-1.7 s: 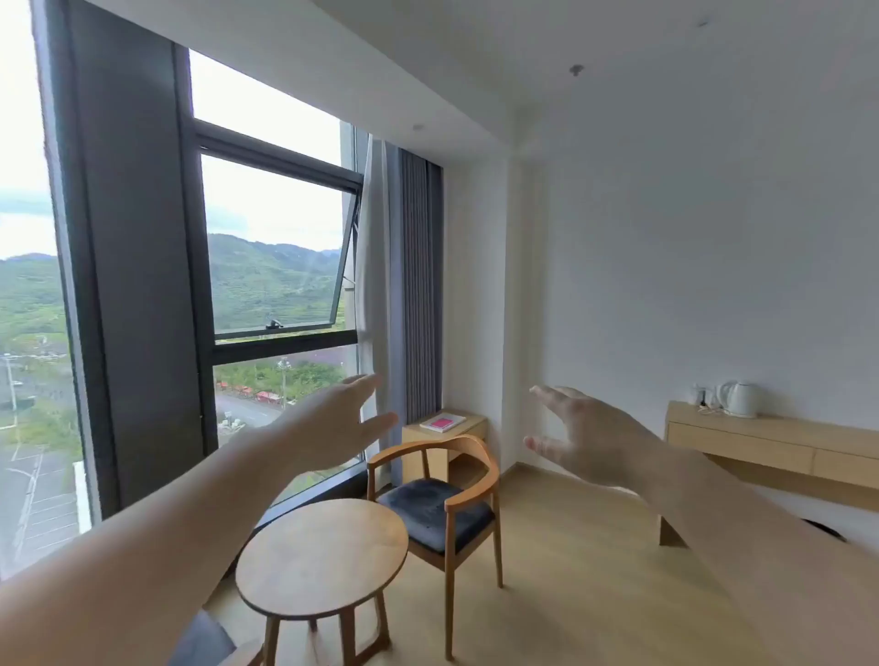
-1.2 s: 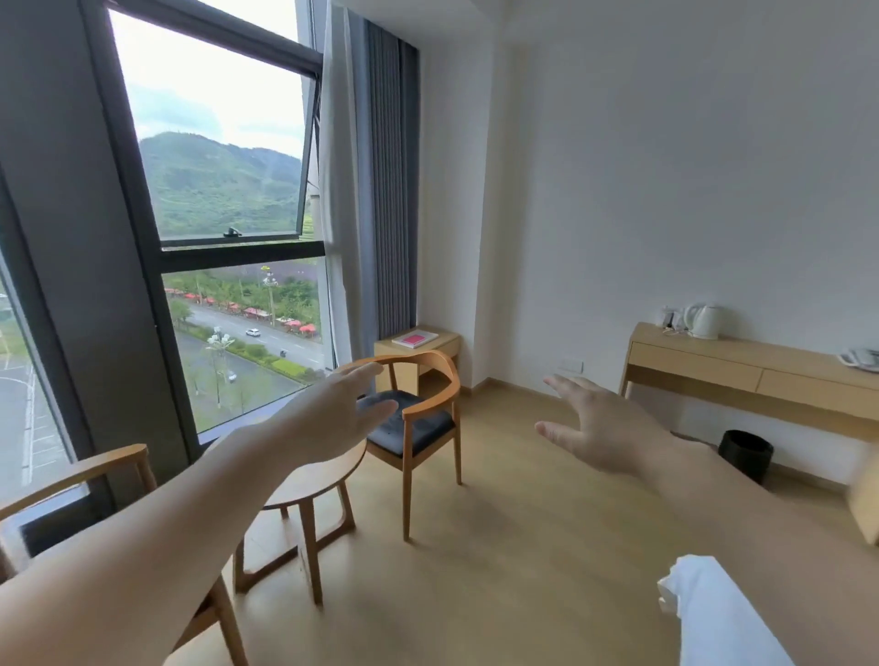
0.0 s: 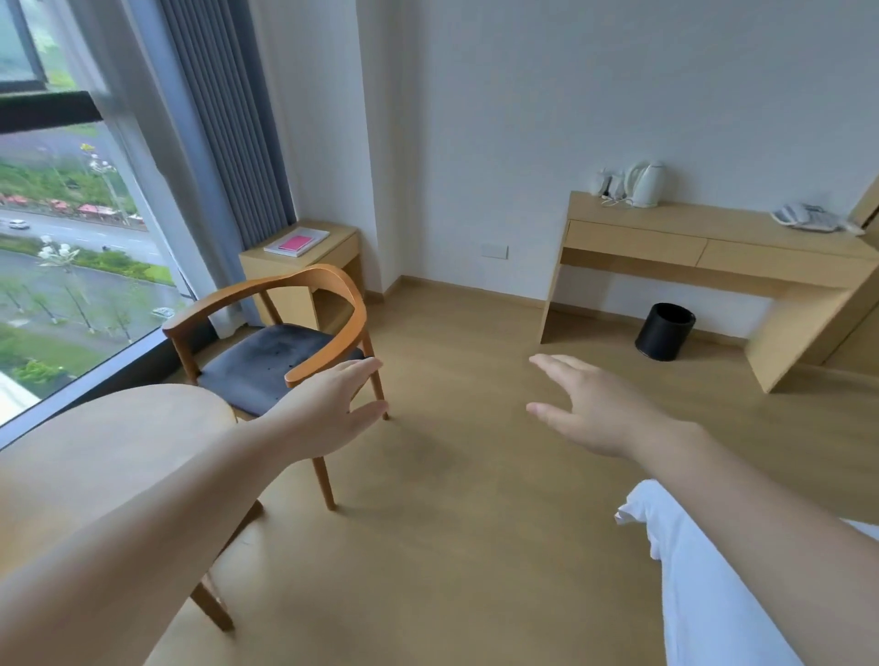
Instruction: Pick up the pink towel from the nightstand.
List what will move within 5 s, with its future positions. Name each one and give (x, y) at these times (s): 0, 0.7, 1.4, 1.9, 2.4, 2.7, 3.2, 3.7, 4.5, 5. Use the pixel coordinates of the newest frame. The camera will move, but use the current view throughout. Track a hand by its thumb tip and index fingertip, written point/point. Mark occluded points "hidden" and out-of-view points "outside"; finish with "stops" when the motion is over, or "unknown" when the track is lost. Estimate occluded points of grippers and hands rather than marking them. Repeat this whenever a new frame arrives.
left hand: (388, 398)/(385, 353) (397, 291)/(390, 275) (405, 224)/(402, 217) (404, 195)/(398, 188) (372, 176)/(366, 173) (356, 174)/(351, 172) (335, 174)/(329, 173) (297, 191)/(290, 191) (282, 239)/(279, 241) (280, 244)/(283, 246)
right hand: (528, 401)/(530, 349) (494, 265)/(488, 248) (483, 227)/(479, 221) (450, 188)/(442, 185) (411, 171)/(405, 167) (388, 163)/(380, 160) (351, 161)/(341, 159) (315, 178)/(306, 179) (301, 231)/(298, 236) (300, 235)/(299, 240)

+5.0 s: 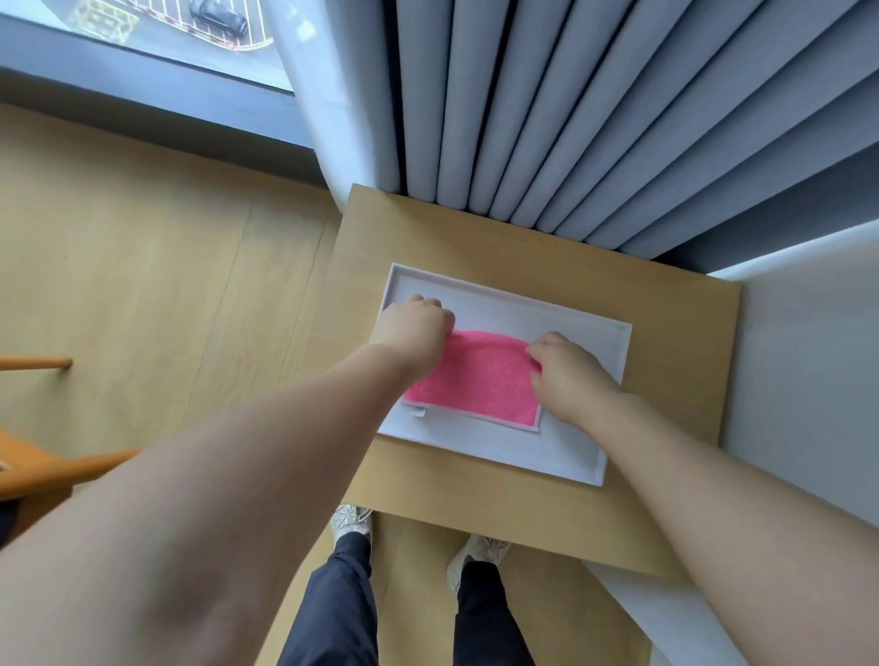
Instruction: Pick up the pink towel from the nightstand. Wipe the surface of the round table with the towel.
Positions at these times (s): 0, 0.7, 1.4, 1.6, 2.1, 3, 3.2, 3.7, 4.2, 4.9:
pink towel: (475, 376) (394, 287) hidden hidden hidden hidden hidden hidden hidden hidden
left hand: (426, 325)/(442, 328) (310, 298)/(311, 321) unknown
right hand: (542, 367)/(531, 361) (499, 239)/(474, 254) unknown

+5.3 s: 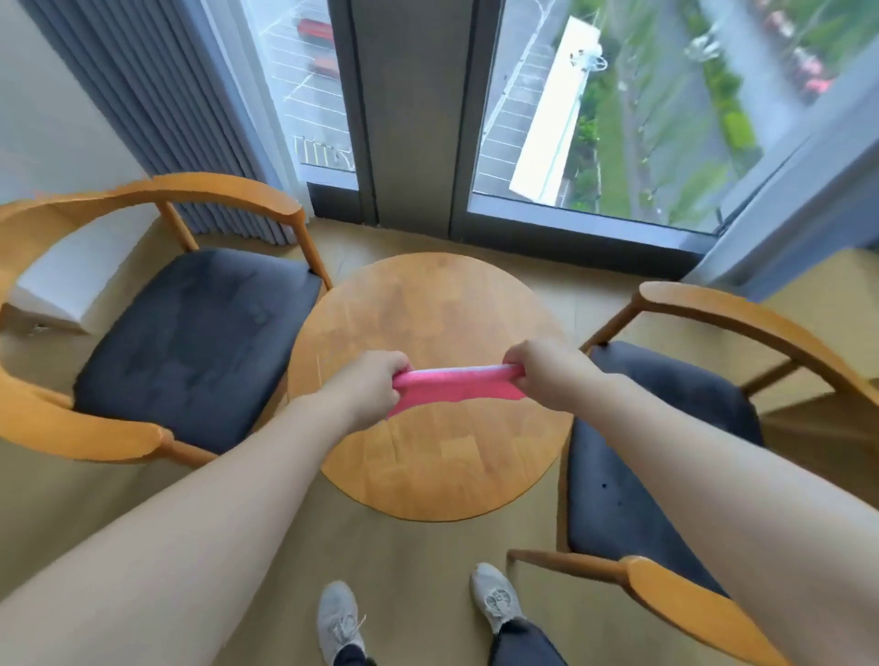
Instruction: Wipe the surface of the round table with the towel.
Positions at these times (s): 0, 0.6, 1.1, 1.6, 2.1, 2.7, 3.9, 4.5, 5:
pink towel: (457, 384) (448, 472) (455, 480) (480, 468) (537, 423) (485, 437) (543, 380) (480, 387) (480, 384)
left hand: (388, 386)/(409, 387) (395, 434)/(403, 420) (392, 436)/(399, 414) (421, 404)/(419, 378) (422, 393)/(417, 367) (422, 394)/(418, 368) (422, 388)/(414, 368) (422, 389)/(413, 370) (413, 361)/(401, 337)
right hand: (524, 372)/(513, 382) (496, 443)/(495, 424) (422, 482)/(451, 451) (451, 467)/(472, 434) (516, 411)/(542, 390) (455, 430)/(476, 405) (524, 372)/(548, 354) (448, 384)/(466, 358) (449, 382)/(466, 355)

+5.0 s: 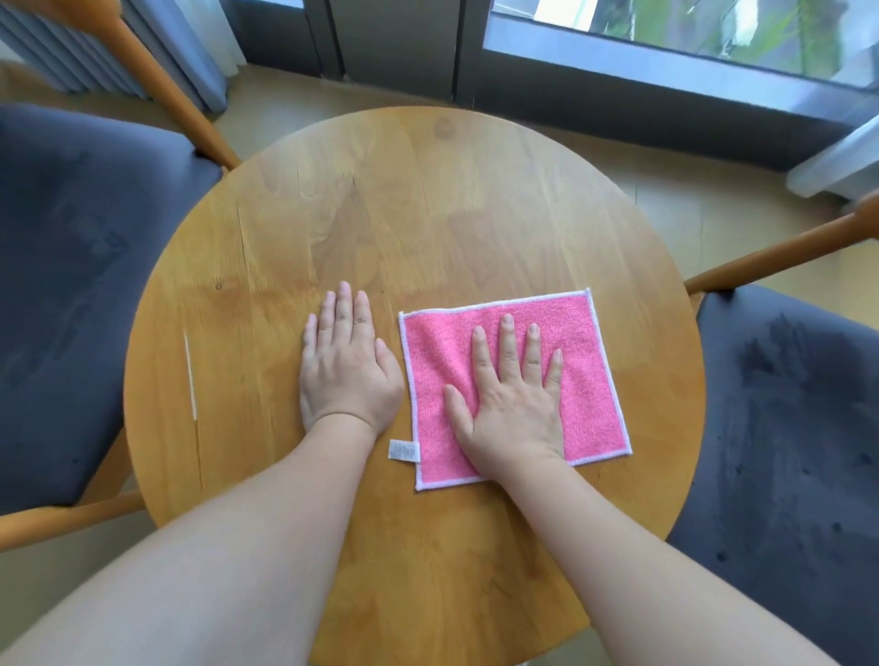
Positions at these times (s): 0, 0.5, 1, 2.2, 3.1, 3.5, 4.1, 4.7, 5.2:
pink towel: (512, 389) (610, 300) (584, 281) (524, 180) (422, 300) (415, 315) (354, 175) (301, 262) (415, 389)
left hand: (376, 341)/(350, 289) (378, 344)/(356, 294) (375, 340)/(358, 292) (351, 335)/(327, 303) (285, 367)/(250, 321) (238, 395)/(201, 359) (236, 396)/(200, 357) (227, 396)/(199, 357) (227, 414)/(200, 366)
right hand: (450, 385)/(482, 325) (556, 286)/(588, 242) (527, 270)/(566, 225) (476, 180)/(499, 135) (363, 313)/(375, 253) (355, 333)/(364, 266) (287, 180)/(314, 130) (247, 290)/(247, 233) (365, 411)/(365, 345)

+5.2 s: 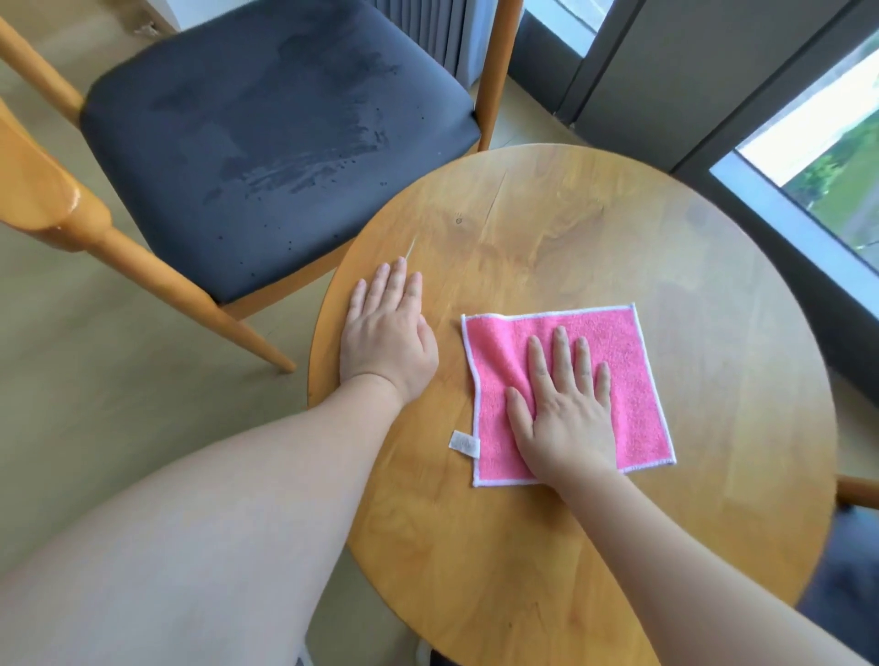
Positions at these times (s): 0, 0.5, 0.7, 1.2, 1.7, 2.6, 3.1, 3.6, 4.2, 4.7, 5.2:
pink towel: (564, 395) (507, 306) (466, 257) (427, 269) (471, 406) (421, 340) (381, 422) (488, 553) (606, 479) (521, 472) (521, 465)
left hand: (417, 315)/(412, 266) (336, 344)/(349, 307) (308, 339)/(324, 309) (281, 364)/(301, 344) (278, 418)/(299, 398) (217, 437)/(177, 485) (243, 457)/(193, 505) (356, 440)/(298, 491) (417, 423)/(367, 465) (444, 427)/(448, 423) (507, 440)/(509, 432)
right hand: (514, 385)/(539, 335) (454, 296)/(489, 251) (409, 246)/(447, 204) (369, 267)/(399, 218) (419, 407)/(442, 348) (363, 327)/(406, 281) (303, 427)/(339, 366) (433, 575)/(461, 508) (549, 457)/(593, 406) (510, 474)/(530, 416) (549, 482)/(556, 486)

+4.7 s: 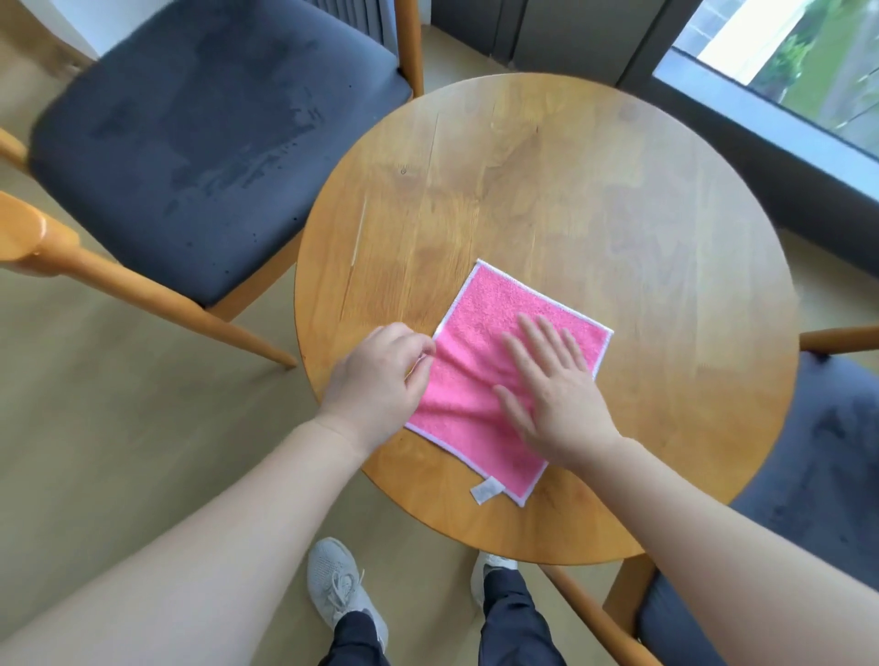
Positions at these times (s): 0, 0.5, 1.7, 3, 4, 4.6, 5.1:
pink towel: (503, 382) (505, 380) (277, 337) (347, 149) (503, 78) (596, 94) (700, 147)
left hand: (425, 357)/(429, 354) (486, 359)/(489, 353) (274, 329)/(276, 322) (414, 150)/(356, 132) (574, 99)/(521, 76) (662, 129)/(614, 107) (752, 202)/(708, 177)
right hand: (494, 386)/(504, 335) (533, 389)/(540, 390) (401, 306)/(387, 285) (524, 198)/(517, 184) (635, 232)/(634, 213) (721, 278)/(721, 263) (785, 312)/(777, 300)

